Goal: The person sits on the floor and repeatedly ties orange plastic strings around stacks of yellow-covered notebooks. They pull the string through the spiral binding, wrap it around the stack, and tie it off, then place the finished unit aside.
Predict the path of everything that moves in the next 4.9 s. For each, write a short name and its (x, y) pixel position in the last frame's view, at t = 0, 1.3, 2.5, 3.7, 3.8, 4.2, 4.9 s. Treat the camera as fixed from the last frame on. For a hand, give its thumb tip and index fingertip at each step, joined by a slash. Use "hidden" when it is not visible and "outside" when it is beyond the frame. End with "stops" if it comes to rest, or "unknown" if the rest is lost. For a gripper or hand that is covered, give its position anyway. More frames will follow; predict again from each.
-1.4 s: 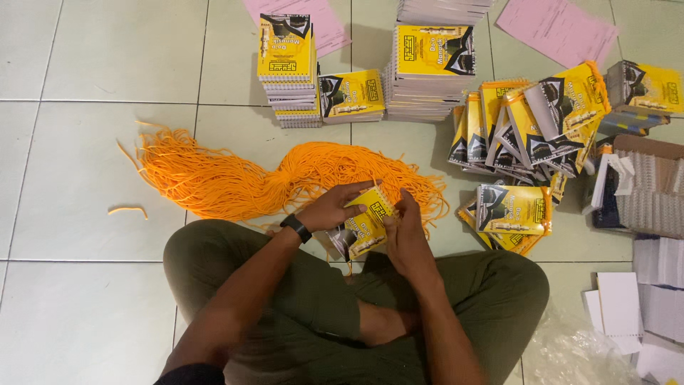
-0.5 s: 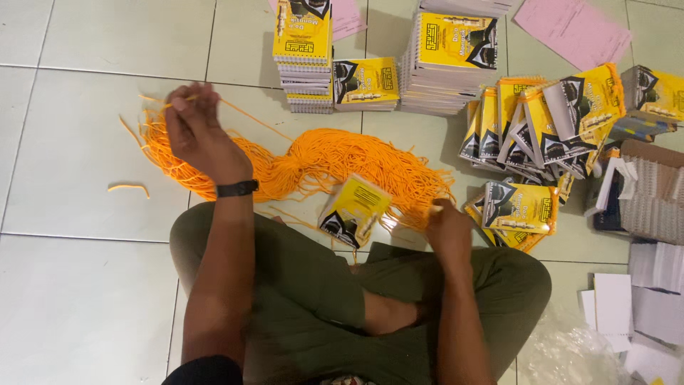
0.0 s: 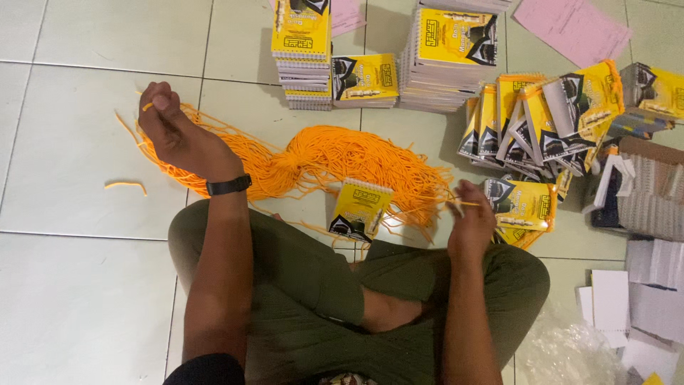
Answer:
orange string: (321, 169) (362, 178) (360, 180) (387, 216) (387, 216) (386, 215) (391, 208)
left hand: (155, 96)/(165, 88) (325, 139)/(339, 137) (279, 119)/(293, 117) (391, 210)/(394, 218) (392, 212)/(395, 219) (386, 212)/(392, 216) (389, 200)/(385, 218)
right hand: (469, 192)/(464, 184) (402, 229)/(405, 227) (412, 244)/(428, 242) (395, 209)/(393, 207) (397, 208)/(393, 207) (392, 209)/(390, 205) (400, 201)/(404, 199)

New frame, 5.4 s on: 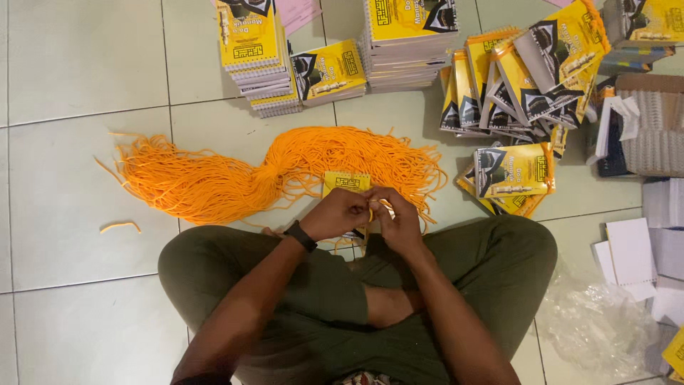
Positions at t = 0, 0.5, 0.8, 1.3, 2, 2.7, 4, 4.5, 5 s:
left hand: (370, 213)/(360, 222) (375, 202)/(375, 190) (369, 201)/(369, 190) (372, 200)/(371, 195) (364, 193)/(362, 188) (366, 200)/(367, 189) (361, 191)/(360, 193) (368, 196)/(366, 191) (368, 205)/(372, 193)
right hand: (371, 201)/(371, 201) (379, 193)/(381, 187) (378, 189)/(373, 192) (380, 196)/(381, 197) (375, 191)/(374, 188) (382, 195)/(375, 191) (373, 200)/(371, 181) (373, 197)/(373, 196) (375, 198)/(374, 207)

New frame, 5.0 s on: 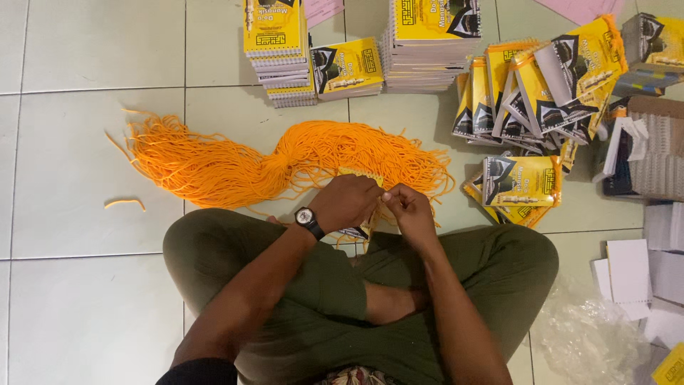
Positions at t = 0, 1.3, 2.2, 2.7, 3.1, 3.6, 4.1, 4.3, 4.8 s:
yellow spiral notebook: (353, 204) (357, 212) (296, 146) (309, 179) (367, 295) (365, 292) (370, 268) (360, 207) (377, 235)
orange string: (379, 201) (465, 222) (389, 162) (396, 193) (410, 226) (410, 226) (414, 225) (408, 195) (407, 213)
left hand: (376, 201)/(380, 190) (360, 190)/(342, 184) (282, 116)/(289, 108) (297, 148)/(300, 148) (398, 277)/(405, 279) (394, 278)/(397, 281) (385, 237)/(383, 242) (363, 181)/(359, 187) (386, 204)/(392, 200)
right hand: (385, 194)/(383, 202) (564, 218)/(552, 223) (454, 193)/(457, 185) (446, 206)/(445, 205) (419, 185)/(421, 184) (423, 176)/(428, 177) (437, 190)/(438, 189) (434, 194)/(434, 194) (403, 207)/(398, 207)

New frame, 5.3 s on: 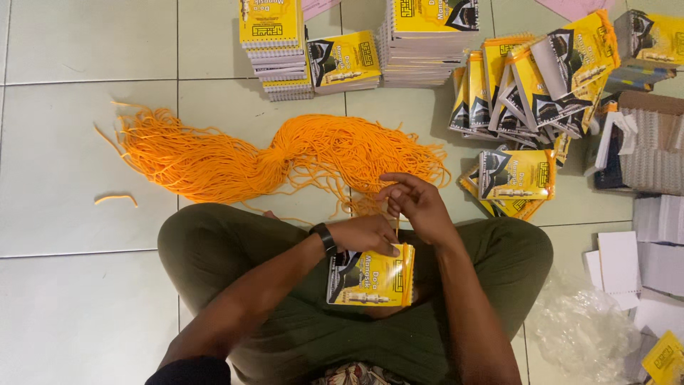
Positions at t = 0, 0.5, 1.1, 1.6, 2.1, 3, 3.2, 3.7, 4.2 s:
yellow spiral notebook: (370, 275) (375, 226) (379, 204) (381, 214) (377, 220) stops
orange string: (406, 261) (395, 191) (383, 171) (391, 181) (389, 188) (384, 192) (385, 192) (380, 192) (391, 189)
left hand: (400, 249)/(388, 256) (379, 193)/(373, 186) (366, 175)/(355, 148) (376, 186)/(380, 182) (371, 193)/(385, 186) (372, 195)/(378, 191) (378, 195)/(385, 189) (381, 191)/(381, 191) (382, 190)/(388, 191)
right hand: (393, 192)/(382, 176) (412, 184)/(407, 179) (398, 178)/(403, 180) (395, 187)/(399, 184) (398, 183)/(398, 178) (390, 192)/(389, 191) (395, 186)/(390, 192) (394, 192)/(389, 186) (394, 191)/(406, 169)

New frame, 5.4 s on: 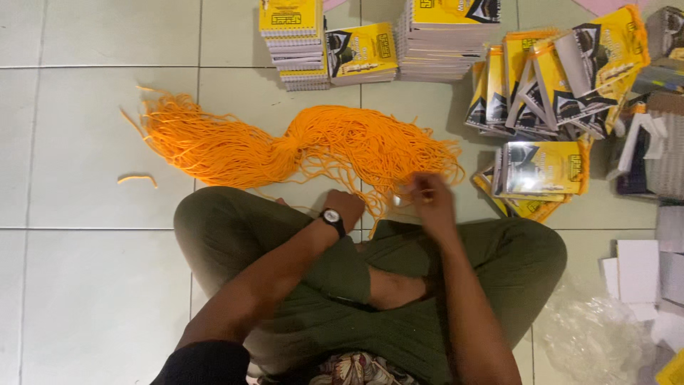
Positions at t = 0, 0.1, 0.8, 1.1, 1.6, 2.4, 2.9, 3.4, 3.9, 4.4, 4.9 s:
yellow spiral notebook: (289, 15) (289, 15) (289, 15) (289, 15) (289, 15) (289, 15) (289, 3) (335, 165) (356, 213) (359, 207) (360, 207)
orange string: hidden (366, 205) (365, 167) (366, 169) (391, 201) (425, 176) (414, 169) (439, 175) (398, 194) (394, 191) (376, 201)
left hand: (349, 217)/(350, 215) (349, 219)/(349, 223) (293, 115)/(293, 117) (278, 115)/(279, 116) (388, 201)/(398, 202) (340, 89)/(340, 83) (287, 49)/(296, 37) (328, 131)/(311, 121) (364, 197)/(364, 182) stops
right hand: (412, 188)/(414, 179) (383, 214)/(378, 201) (442, 173)/(435, 175) (457, 173)/(452, 170) (396, 178)/(380, 191) (440, 172)/(433, 171) (418, 172)/(412, 169) (443, 173)/(439, 169) (413, 189)/(411, 186) (410, 186)/(411, 186) (396, 193)/(398, 165)

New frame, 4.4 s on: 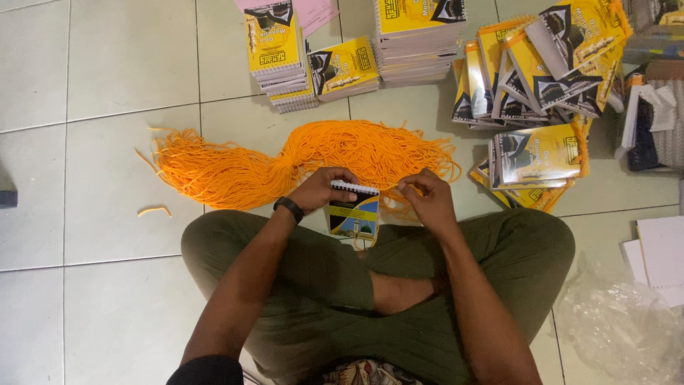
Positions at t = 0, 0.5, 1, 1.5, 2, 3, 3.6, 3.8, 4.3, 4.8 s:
yellow spiral notebook: (354, 212) (355, 211) (354, 213) (355, 214) (353, 215) (355, 202) (338, 190) (344, 195) (353, 198) (353, 198)
orange string: (385, 192) (365, 204) (359, 209) (359, 210) (352, 191) (331, 173) (322, 158) (330, 164) (367, 192) (381, 195)
left hand: (358, 196)/(359, 185) (357, 196)/(359, 184) (358, 194)/(361, 180) (358, 199)/(361, 182) (357, 198)/(361, 182) (220, 131)/(221, 133) (181, 140)/(185, 140) (163, 143)/(174, 142) (376, 178)/(379, 175) (378, 184)/(386, 182)
right hand: (400, 185)/(401, 186) (382, 194)/(383, 167) (370, 200)/(372, 165) (372, 193)/(383, 158) (363, 203)/(365, 169) (420, 186)/(414, 180) (457, 166)/(475, 146) (510, 172)/(537, 158) (400, 171)/(408, 155) (388, 182)/(383, 179)

